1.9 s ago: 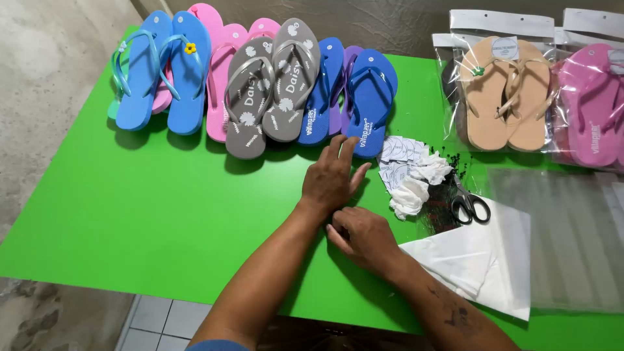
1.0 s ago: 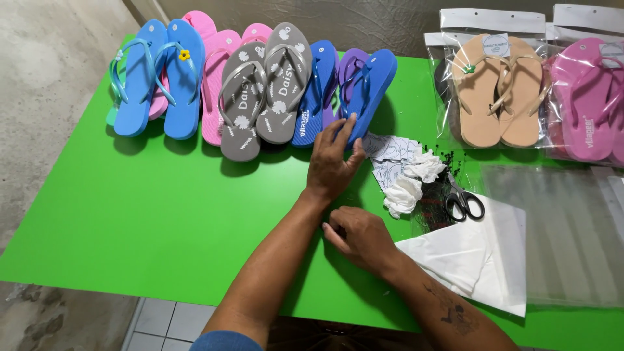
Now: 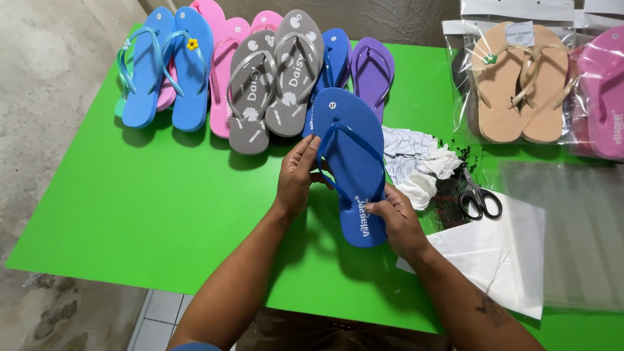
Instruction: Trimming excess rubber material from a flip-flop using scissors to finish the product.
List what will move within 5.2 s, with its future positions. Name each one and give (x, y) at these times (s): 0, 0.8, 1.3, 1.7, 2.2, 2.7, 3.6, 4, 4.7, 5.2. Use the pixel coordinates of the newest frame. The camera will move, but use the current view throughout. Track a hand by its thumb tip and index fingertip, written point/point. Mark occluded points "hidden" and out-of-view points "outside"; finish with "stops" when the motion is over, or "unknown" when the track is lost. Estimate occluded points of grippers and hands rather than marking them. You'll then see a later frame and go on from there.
dark blue flip-flop: (351, 164) (354, 210) (348, 207) (344, 197) (356, 216) (357, 206) (339, 182) (339, 180) (350, 189) (349, 190)
left hand: (316, 143)/(325, 135) (367, 178)/(365, 176) (358, 163)/(353, 175) (338, 154)/(341, 164) (364, 172)/(360, 187) (356, 159)/(354, 176) (325, 138)/(328, 152) (321, 137)/(325, 150) (340, 147)/(341, 165) (341, 148)/(343, 164)
right hand: (367, 206)/(360, 193) (382, 181)/(396, 156) (392, 174)/(396, 156) (443, 150)/(444, 145) (396, 167)/(393, 156) (376, 178)/(380, 163) (363, 199)/(359, 193) (364, 197)/(364, 187) (379, 176)/(380, 189) (385, 174)/(383, 189)

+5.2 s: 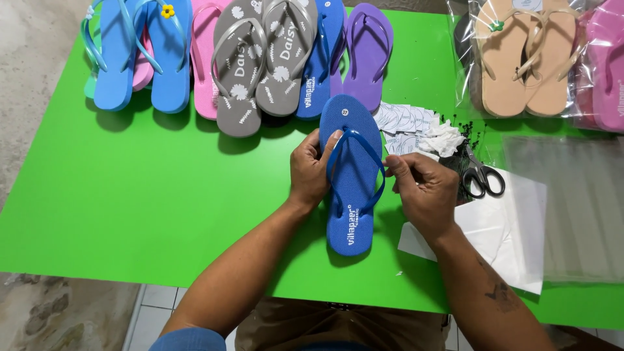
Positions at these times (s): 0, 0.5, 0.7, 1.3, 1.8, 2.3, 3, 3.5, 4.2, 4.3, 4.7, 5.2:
dark blue flip-flop: (351, 173) (350, 176) (350, 179) (345, 177) (360, 177) (360, 142) (356, 167) (365, 177) (360, 171) (359, 171) (354, 180) (319, 158)
black-handled scissors: (478, 174) (478, 174) (469, 177) (495, 186) (479, 146) (430, 143) (407, 149) (417, 151) (418, 151) (416, 151) (411, 153) (387, 159)
left hand: (341, 127)/(342, 144) (330, 133)/(340, 136) (327, 131)/(334, 140) (324, 130)/(334, 138) (326, 132)/(329, 124) (317, 137)/(307, 122) (327, 125)/(314, 127) (321, 128)/(351, 129) (346, 143)/(361, 137) (345, 142)/(361, 137) (348, 148)/(375, 150) (281, 140)/(337, 130)
right hand: (389, 155)/(386, 170) (475, 185)/(502, 185) (473, 184)/(493, 186) (499, 199)/(522, 192) (473, 163)/(481, 158) (406, 157)/(434, 147) (389, 168)/(415, 156) (397, 161)/(417, 153) (397, 161)/(411, 153) (397, 163)/(410, 153) (389, 169)/(403, 157) (377, 176)/(396, 177)

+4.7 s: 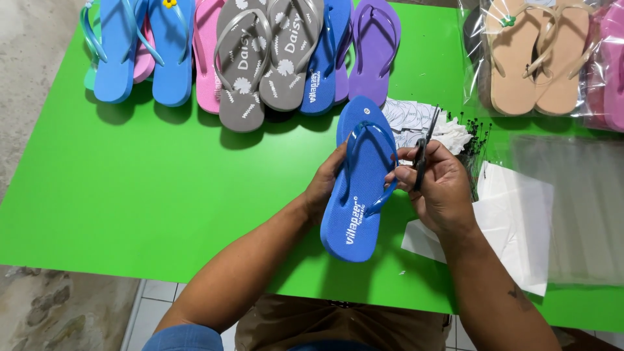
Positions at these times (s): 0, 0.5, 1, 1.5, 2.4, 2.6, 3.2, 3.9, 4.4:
dark blue flip-flop: (360, 177) (325, 154) (324, 158) (326, 159) (328, 161) stops
black-handled scissors: (423, 152) (400, 157) (384, 164) stops
left hand: (355, 145)/(382, 147) (287, 136)/(344, 126) (282, 131)/(329, 109) (285, 130)/(333, 110) (285, 132)/(334, 114) (291, 132)/(337, 117) (290, 133)/(338, 117) (293, 133)/(340, 118) (294, 133)/(345, 127)
right hand: (396, 167)/(411, 155) (383, 173)/(403, 174) (382, 184)/(406, 167) (383, 184)/(406, 174) (381, 185)/(408, 170) (381, 184)/(407, 171) (388, 180)/(407, 172) (387, 179)/(408, 171) (383, 181)/(407, 169)

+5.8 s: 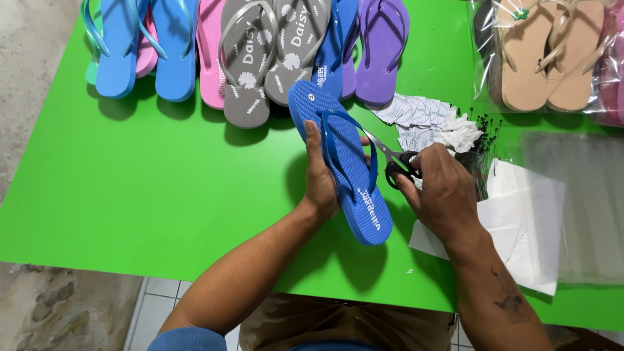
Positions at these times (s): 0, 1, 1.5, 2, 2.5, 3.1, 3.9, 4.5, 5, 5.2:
dark blue flip-flop: (342, 162) (346, 163) (349, 167) (367, 161) (341, 130) (418, 136) (414, 194) (425, 199) (394, 146) (391, 140)
black-handled scissors: (395, 158) (391, 158) (393, 158) (418, 149) (415, 161) (558, 127) (496, 125) (508, 131) (470, 133) (460, 138)
left hand: (307, 130)/(354, 127) (314, 133)/(354, 130) (320, 138)/(359, 137) (333, 115)/(361, 119) (295, 106)/(315, 101) (332, 118)/(378, 159) (395, 165)/(409, 157) (407, 187)/(418, 173) (364, 140)/(371, 117) (361, 139)/(365, 114)
right hand: (398, 174)/(417, 166) (392, 176)/(416, 165) (398, 174)/(418, 166) (401, 162)/(406, 165) (388, 185)/(406, 160) (512, 128)/(531, 131) (470, 133)/(487, 131) (472, 132)/(496, 138) (438, 138)/(438, 138) (424, 147)/(427, 143)

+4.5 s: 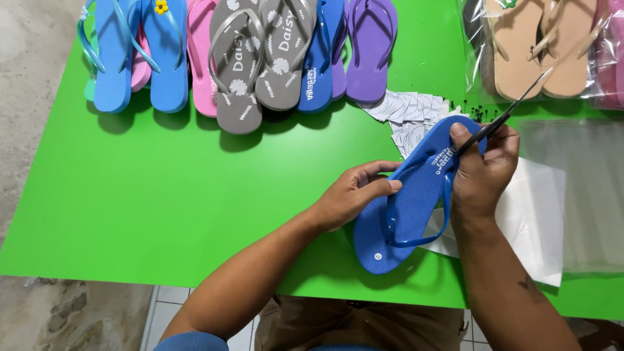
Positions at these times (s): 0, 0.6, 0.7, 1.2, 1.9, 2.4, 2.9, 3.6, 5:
dark blue flip-flop: (417, 195) (383, 144) (380, 138) (381, 144) (380, 148) (384, 146) (365, 125) (364, 118) (367, 117)
black-handled scissors: (497, 122) (458, 127) (449, 132) (448, 134) (444, 133) (442, 134) (394, 161) (377, 168) (380, 166)
left hand: (397, 184)/(409, 169) (352, 140)/(359, 117) (349, 139)/(352, 114) (371, 147)/(341, 137) (372, 146)/(370, 145) (375, 157)/(371, 143) (350, 134)/(350, 128) (346, 132)/(345, 130) (348, 134)/(345, 132)
right hand: (461, 126)/(487, 130) (427, 134)/(428, 134) (413, 144)/(417, 139) (408, 146)/(413, 143) (409, 147)/(413, 146) (411, 146)/(417, 150) (390, 177)/(403, 181) (377, 190)/(395, 192) (377, 188)/(395, 186)

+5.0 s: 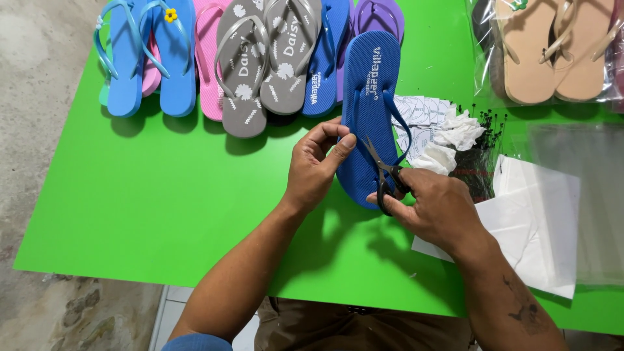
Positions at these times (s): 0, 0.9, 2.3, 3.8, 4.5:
dark blue flip-flop: (371, 121) (377, 155) (411, 181) (348, 120) (373, 134)
black-handled scissors: (384, 170) (492, 138) (519, 133) (481, 144) (467, 153)
left hand: (351, 138)/(349, 136) (355, 136)/(350, 148) (365, 157)/(372, 117) (328, 126)/(334, 113) (312, 117)/(309, 116)
right hand: (381, 192)/(399, 191) (460, 133)/(445, 148) (487, 131)/(480, 155) (420, 148)/(444, 143) (401, 161)/(430, 150)

